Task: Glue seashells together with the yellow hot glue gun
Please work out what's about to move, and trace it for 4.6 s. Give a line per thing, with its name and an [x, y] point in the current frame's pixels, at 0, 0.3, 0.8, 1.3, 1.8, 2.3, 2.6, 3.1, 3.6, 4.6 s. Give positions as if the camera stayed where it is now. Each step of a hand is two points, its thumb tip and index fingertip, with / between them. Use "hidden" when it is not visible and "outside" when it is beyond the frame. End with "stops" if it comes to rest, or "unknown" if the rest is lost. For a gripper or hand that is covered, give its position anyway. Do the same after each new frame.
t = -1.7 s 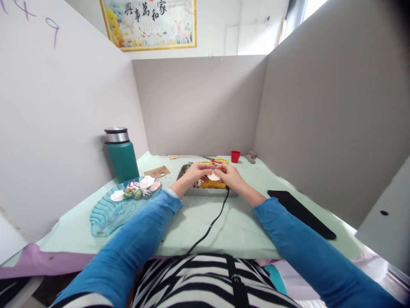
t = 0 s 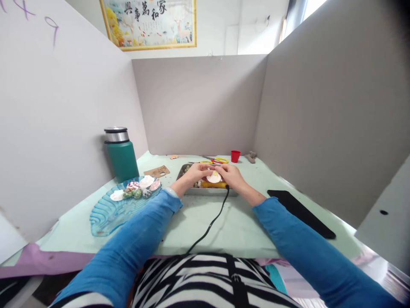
white scallop seashell: [214, 177] [212, 176] [211, 175] [211, 175] [210, 176] [209, 175] [212, 175] [210, 176] [208, 175] [204, 170]
left hand: [216, 173]/[217, 170] [215, 171]/[215, 170] [214, 170]/[213, 168] [215, 172]/[214, 166] [215, 171]/[213, 166] [213, 170]/[212, 164] [215, 172]/[214, 166] [215, 170]/[213, 173] [214, 169]/[211, 171] [208, 163]/[207, 166]

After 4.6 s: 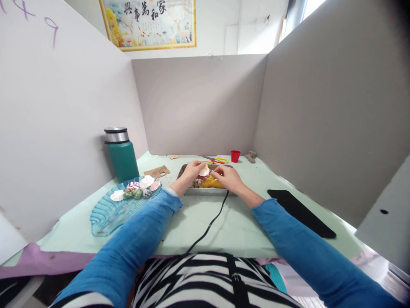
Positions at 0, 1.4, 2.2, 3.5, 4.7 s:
yellow hot glue gun: [215, 183] [217, 165] stops

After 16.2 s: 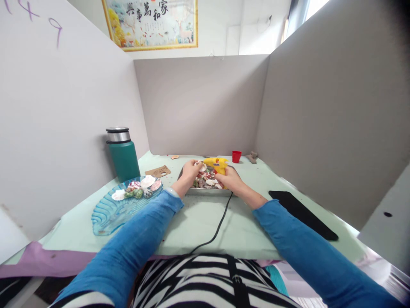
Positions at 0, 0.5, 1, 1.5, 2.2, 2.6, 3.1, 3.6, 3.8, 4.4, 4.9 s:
white scallop seashell: [202, 167] [200, 166] [200, 164] [205, 167] [210, 170] stops
yellow hot glue gun: [218, 164] [218, 164] [213, 173] [213, 180] stops
left hand: [203, 163]/[202, 163] [201, 163]/[200, 162] [200, 161]/[199, 160] [207, 164]/[205, 164] [214, 167]/[213, 167] [215, 167]/[213, 168] stops
right hand: [217, 177]/[214, 176] [216, 176]/[214, 175] [212, 180]/[215, 172] [217, 169]/[216, 172] stops

